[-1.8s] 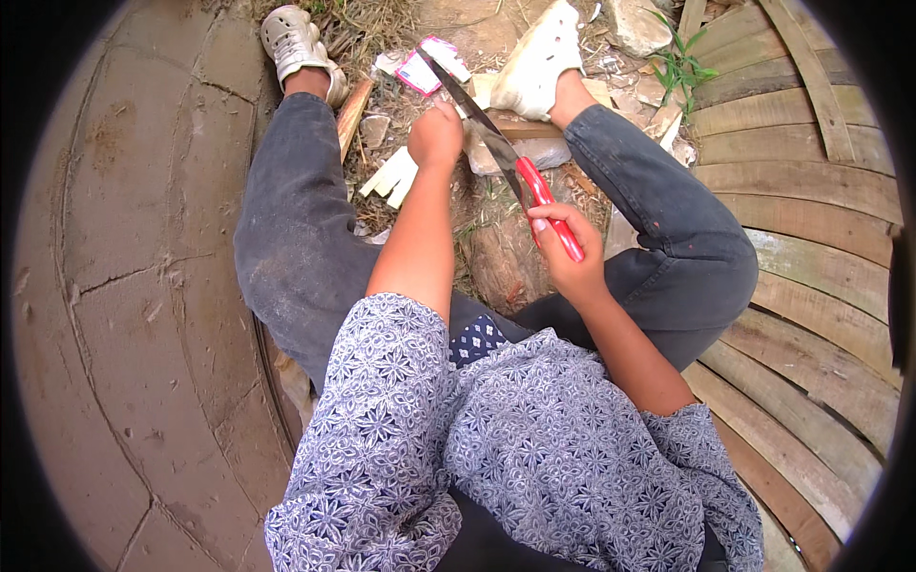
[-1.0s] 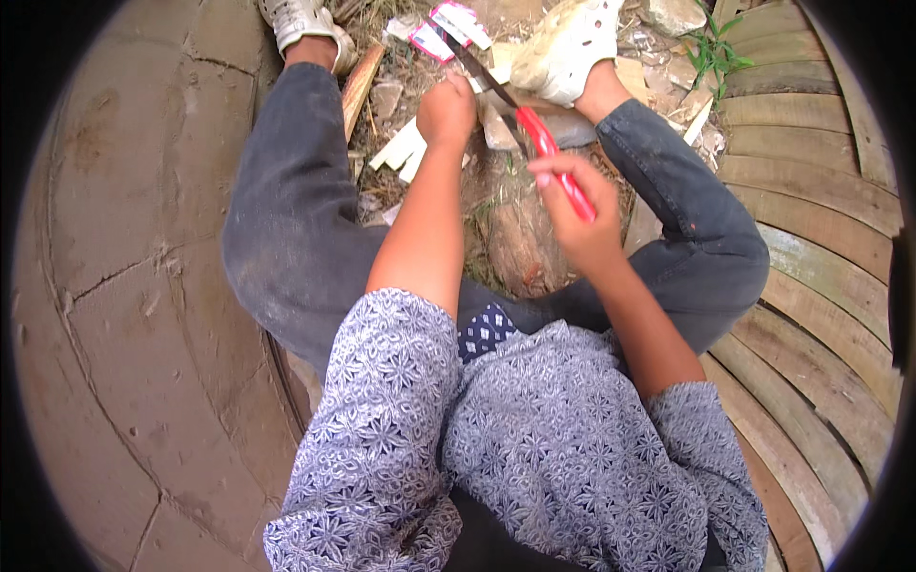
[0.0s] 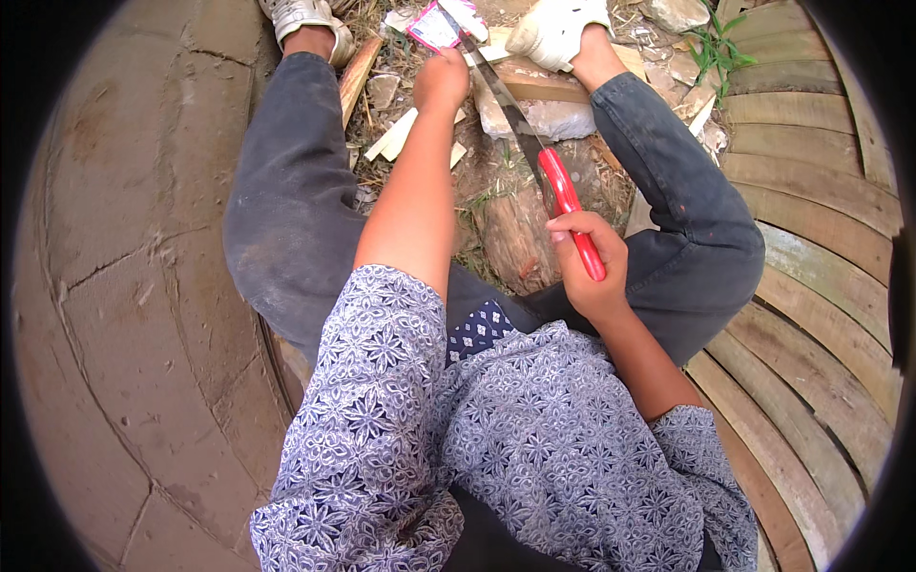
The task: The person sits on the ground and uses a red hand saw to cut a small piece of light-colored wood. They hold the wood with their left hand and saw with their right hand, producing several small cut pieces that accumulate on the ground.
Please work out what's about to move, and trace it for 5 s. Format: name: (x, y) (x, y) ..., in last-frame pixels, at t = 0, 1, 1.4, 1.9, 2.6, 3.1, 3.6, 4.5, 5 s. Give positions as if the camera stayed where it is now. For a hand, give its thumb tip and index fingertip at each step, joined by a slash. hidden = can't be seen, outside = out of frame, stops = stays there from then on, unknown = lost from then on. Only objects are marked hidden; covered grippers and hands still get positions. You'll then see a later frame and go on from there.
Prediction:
red-handled hand saw: (527, 137) (580, 130) (579, 124) (497, 57) (588, 207) (532, 82) (519, 76) (643, 241) (564, 105)
left hand: (447, 49)/(451, 69) (450, 49)/(458, 68) (460, 57)/(466, 73) (458, 55)/(469, 71) (455, 56)/(466, 72) (454, 47)/(463, 77) (460, 53)/(458, 65) (454, 53)/(457, 76) (483, 62)/(465, 67)
right hand: (557, 233)/(552, 227) (622, 244)/(619, 237) (628, 248)/(624, 237) (531, 106)/(520, 99) (635, 326)/(634, 320) (578, 160)/(568, 149) (562, 148)/(554, 140) (717, 369)/(715, 364) (618, 195)/(611, 185)

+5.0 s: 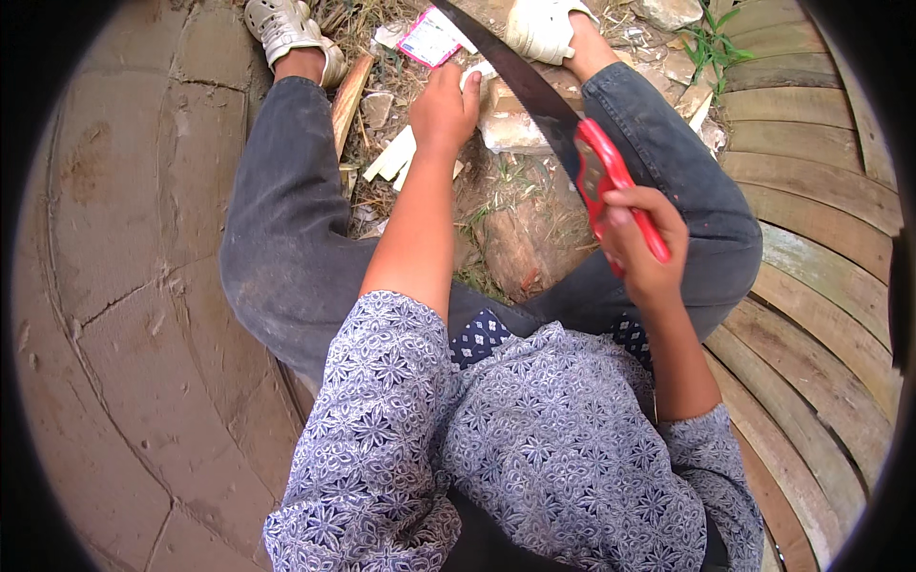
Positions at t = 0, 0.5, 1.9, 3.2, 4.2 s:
red-handled hand saw: (558, 123) (549, 111) (504, 105) (610, 227) (634, 213)
pale flat wood strip: (482, 70) (492, 75) (485, 82) (505, 76) (506, 81)
left hand: (477, 75)/(459, 80) (473, 71)/(467, 86) (460, 78)/(470, 101) (456, 77)/(465, 104) (461, 81)/(477, 108)
right hand: (614, 213)/(607, 202) (598, 202)/(592, 191) (543, 176)/(533, 166) (665, 339)/(662, 332) (705, 330)/(702, 318)

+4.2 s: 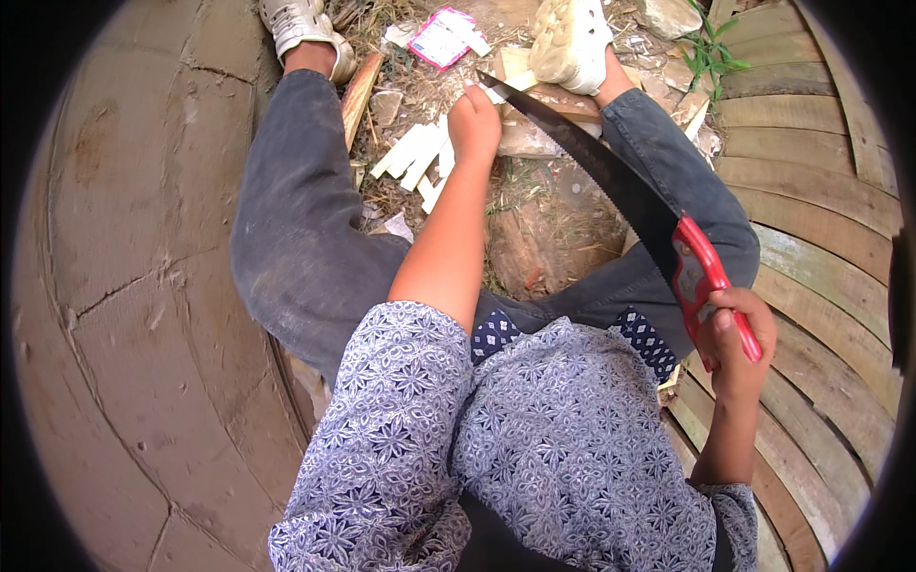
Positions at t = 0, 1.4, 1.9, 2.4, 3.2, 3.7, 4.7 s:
red-handled hand saw: (644, 212) (511, 100) (503, 91) (557, 169) (536, 96) (512, 108) (519, 121)
pale flat wood strip: (515, 84) (505, 76) (499, 80) (499, 82) (489, 84) stops
left hand: (473, 82)/(485, 110) (455, 82)/(476, 103) (446, 85)/(472, 102) (451, 86)/(470, 102) (428, 65)/(444, 82) (418, 77)/(446, 94) (411, 73)/(435, 92)
right hand: (711, 322)/(708, 310) (560, 168)/(550, 159) (547, 145)/(545, 109) (601, 247)/(609, 201) (574, 161)/(578, 122) (544, 171)/(548, 129) (549, 175)/(554, 134)

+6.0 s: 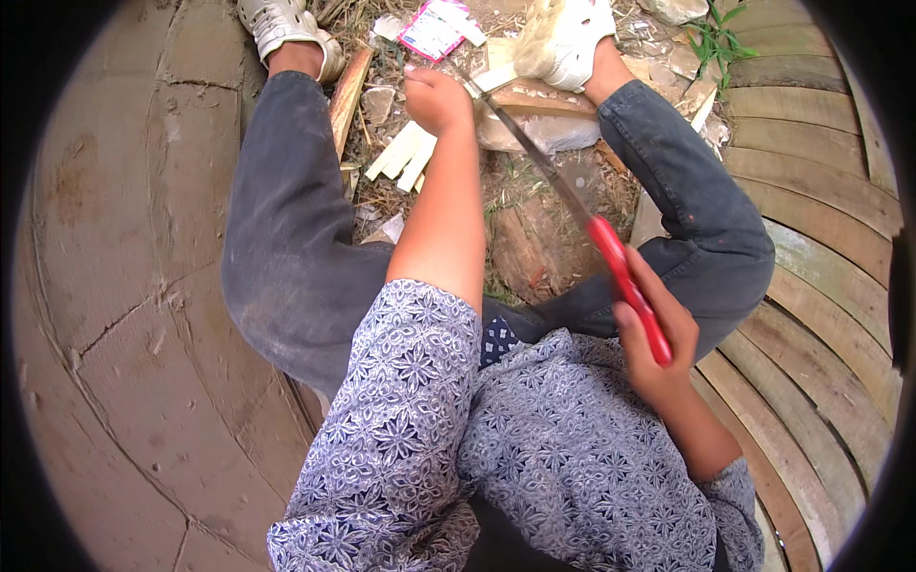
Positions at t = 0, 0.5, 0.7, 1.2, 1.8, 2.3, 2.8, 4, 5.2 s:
red-handled hand saw: (572, 203) (522, 140) (535, 161) (516, 132) (529, 150) (570, 202) (545, 156) (828, 145) (670, 179)
pale flat wood strip: (494, 79) (489, 76) (492, 76) (488, 73) (491, 73) (488, 74) (496, 68) (399, 93) (696, 110)
left hand: (411, 67)/(435, 81) (449, 73)/(459, 103) (441, 77)/(464, 105) (443, 72)/(456, 104) (439, 75)/(455, 102) (439, 79)/(456, 105) (412, 98)/(417, 113) (390, 36)/(385, 50) (722, 162)/(689, 94)
right hand: (617, 305)/(628, 244) (558, 214)/(568, 161) (574, 252)/(586, 200) (549, 207)/(558, 155) (567, 236)/(577, 182) (599, 285)/(612, 228) (607, 245)/(614, 195) (868, 224)/(860, 188) (716, 148)/(717, 145)

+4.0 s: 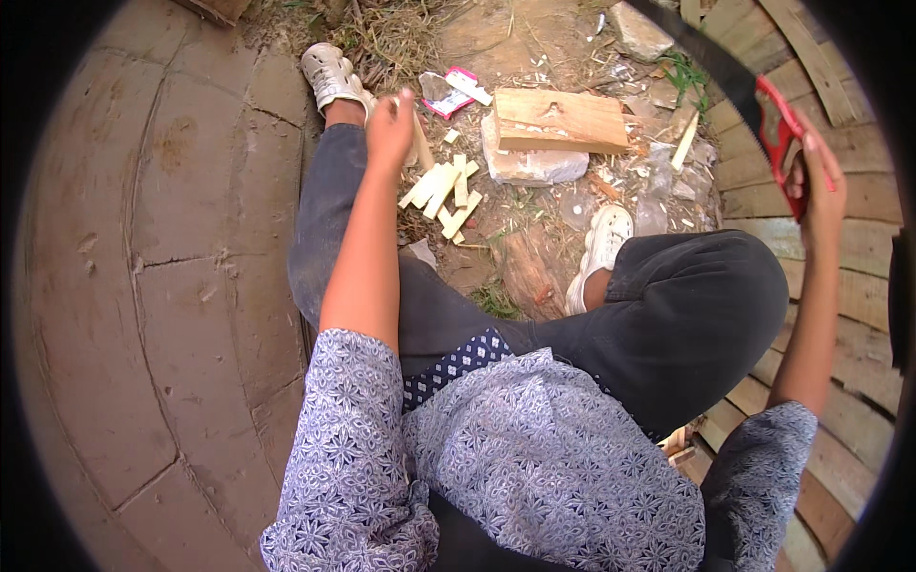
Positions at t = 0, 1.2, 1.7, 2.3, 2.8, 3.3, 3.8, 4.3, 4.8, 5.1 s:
red-handled hand saw: (741, 89) (650, 180) stops
pale flat wood strip: (419, 140) (607, 100) (520, 97) (540, 109) (528, 119) (564, 101) (580, 87) (592, 96) (572, 103) (566, 115)
pale flat wood strip: hidden (574, 95) (484, 89) (503, 101) (513, 114) (545, 93) (567, 76) (581, 88) hidden hidden
long wood piece with bark edge: (384, 144) (384, 144) (384, 144) (384, 144) (384, 144) (382, 147) (411, 130) (498, 152) (498, 144) (513, 148)
left hand: (410, 95)/(408, 108) (627, 126)/(594, 89) (532, 84)/(501, 69) (523, 90)/(508, 87) (485, 88)/(523, 86) (387, 176)/(367, 147) (412, 113)/(427, 117) (506, 179)/(501, 141) (494, 169)/(487, 138) (509, 176)/(500, 150)
right hand: (810, 140)/(797, 117) (618, 116)/(625, 117) (575, 115)/(596, 122) (542, 129)/(528, 100) (541, 137)/(515, 93) (558, 117)/(540, 93) (580, 106)/(561, 78) (587, 106)/(571, 92) (578, 120)/(563, 96) (574, 127)/(559, 101)

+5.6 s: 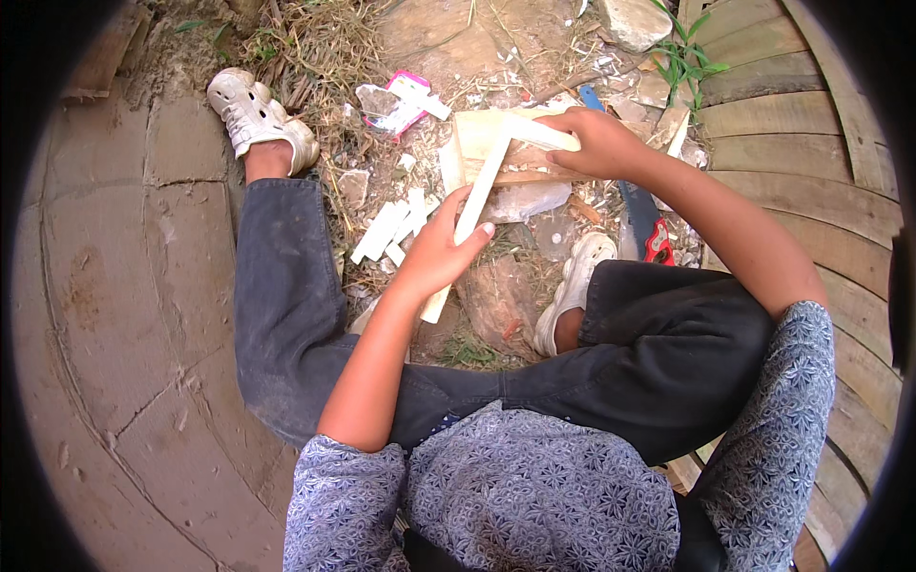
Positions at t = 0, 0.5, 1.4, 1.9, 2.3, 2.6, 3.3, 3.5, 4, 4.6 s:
long wood piece with bark edge: (469, 217) (482, 212) (508, 232) (505, 235) (502, 232) (499, 233) (496, 224) (500, 224) (500, 221) (490, 182)
left hand: (488, 227)/(470, 187) (503, 189)/(486, 140) (507, 166)/(499, 119) (494, 207)/(447, 164) (510, 251)/(486, 215) (515, 251)/(497, 227) (501, 240)/(488, 226) (482, 238)/(489, 229) (479, 231)/(492, 226) (508, 226)/(501, 200)
right hand: (555, 154)/(531, 125) (559, 155)/(535, 127) (576, 156)/(575, 115) (558, 144)/(538, 122) (563, 141)/(543, 118) (573, 139)/(557, 118) (578, 147)/(563, 129) (578, 147)/(563, 129) (657, 65)/(650, 50) (534, 221)/(511, 198)

